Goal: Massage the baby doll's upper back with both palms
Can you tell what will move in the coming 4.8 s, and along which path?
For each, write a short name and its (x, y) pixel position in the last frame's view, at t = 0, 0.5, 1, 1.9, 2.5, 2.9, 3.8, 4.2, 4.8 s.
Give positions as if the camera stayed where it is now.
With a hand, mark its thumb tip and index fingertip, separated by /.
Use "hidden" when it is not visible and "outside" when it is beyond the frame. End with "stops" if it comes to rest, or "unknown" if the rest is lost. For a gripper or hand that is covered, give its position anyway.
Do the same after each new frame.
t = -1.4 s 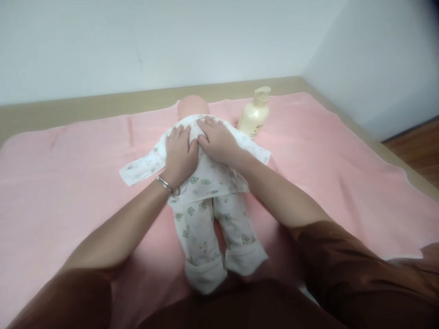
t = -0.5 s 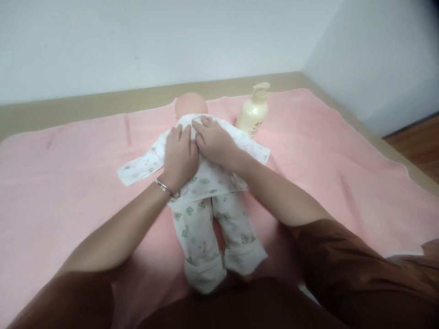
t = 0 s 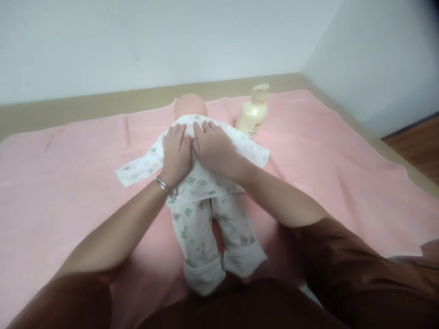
left hand: (187, 135)/(190, 127) (186, 133)/(189, 127) (195, 143)/(192, 127) (195, 144)/(197, 128) (184, 137)/(184, 126) (184, 138)/(183, 126) (190, 139)/(186, 127) (195, 145)/(193, 129) (194, 138)/(190, 127)
right hand: (196, 138)/(195, 124) (192, 141)/(189, 126) (198, 132)/(195, 120) (203, 127)/(205, 121) (194, 138)/(197, 121) (195, 137)/(200, 119) (198, 135)/(200, 132) (198, 133)/(199, 123) (197, 135)/(205, 134)

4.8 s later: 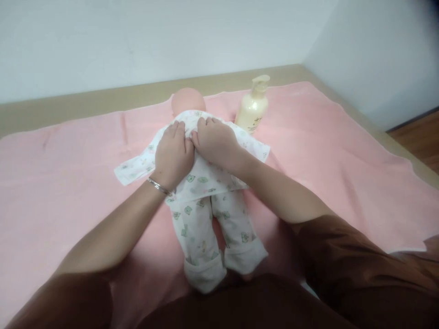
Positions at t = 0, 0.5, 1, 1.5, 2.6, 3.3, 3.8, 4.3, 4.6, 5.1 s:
left hand: (192, 135)/(188, 123) (193, 140)/(192, 126) (186, 132)/(186, 122) (193, 144)/(193, 127) (184, 140)/(185, 122) stops
right hand: (195, 131)/(203, 130) (197, 130)/(202, 127) (194, 139)/(197, 126) (199, 127)/(197, 118) (195, 130)/(182, 111) (191, 141)/(182, 128) (191, 142)/(180, 129) (191, 145)/(178, 133) (201, 122)/(180, 104) (240, 68)/(238, 62)

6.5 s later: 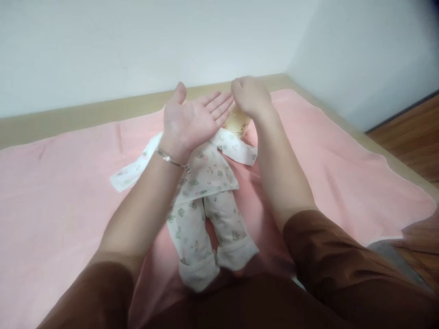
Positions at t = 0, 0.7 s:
left hand: (187, 91)/(217, 91) (94, 77)/(139, 73)

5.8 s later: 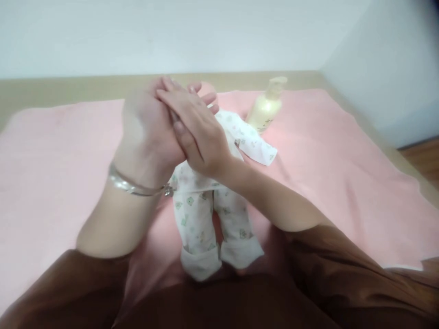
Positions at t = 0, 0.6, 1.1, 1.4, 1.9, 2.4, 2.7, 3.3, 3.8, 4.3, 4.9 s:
left hand: (171, 98)/(183, 78) (189, 94)/(198, 97) (208, 122)/(206, 107) (198, 129)/(203, 116) (188, 128)/(193, 114) (191, 129)/(192, 116) (187, 131)/(192, 119) (188, 132)/(193, 120) (192, 131)/(193, 116) (188, 122)/(194, 114) (201, 133)/(204, 117)
right hand: (174, 120)/(154, 98) (194, 122)/(189, 111) (201, 120)/(198, 107) (204, 121)/(200, 107) (193, 141)/(186, 125) (200, 126)/(199, 110) (191, 141)/(190, 123) (201, 129)/(206, 111) (200, 125)/(194, 111) (194, 141)/(193, 121) (203, 121)/(198, 112)

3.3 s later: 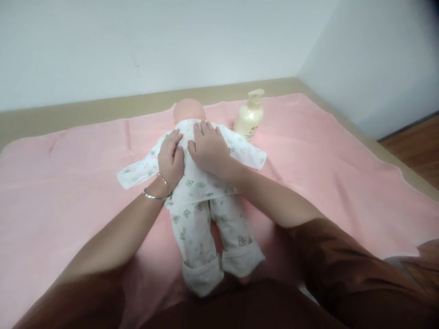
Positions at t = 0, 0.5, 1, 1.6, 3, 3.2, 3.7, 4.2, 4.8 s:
left hand: (180, 147)/(183, 135) (184, 145)/(184, 130) (180, 137)/(185, 128) (192, 146)/(194, 130) (186, 143)/(187, 129) (186, 139)/(189, 133) (190, 141)/(193, 135) (185, 138)/(190, 133) (186, 137)/(192, 135)
right hand: (192, 142)/(195, 125) (191, 139)/(184, 126) (186, 155)/(184, 136) (194, 135)/(188, 127) (194, 144)/(194, 131) (191, 150)/(192, 135) (195, 136)/(195, 131) (192, 147)/(189, 141) (192, 140)/(189, 126)

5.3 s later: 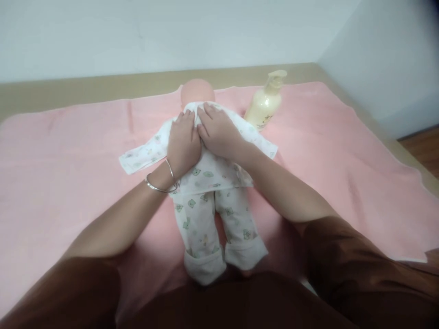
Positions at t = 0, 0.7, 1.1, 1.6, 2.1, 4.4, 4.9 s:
right hand: (201, 125)/(198, 110) (203, 121)/(196, 109) (204, 134)/(199, 118) (204, 123)/(204, 107) (209, 134)/(204, 127) (200, 129)/(185, 113) (207, 122)/(190, 89)

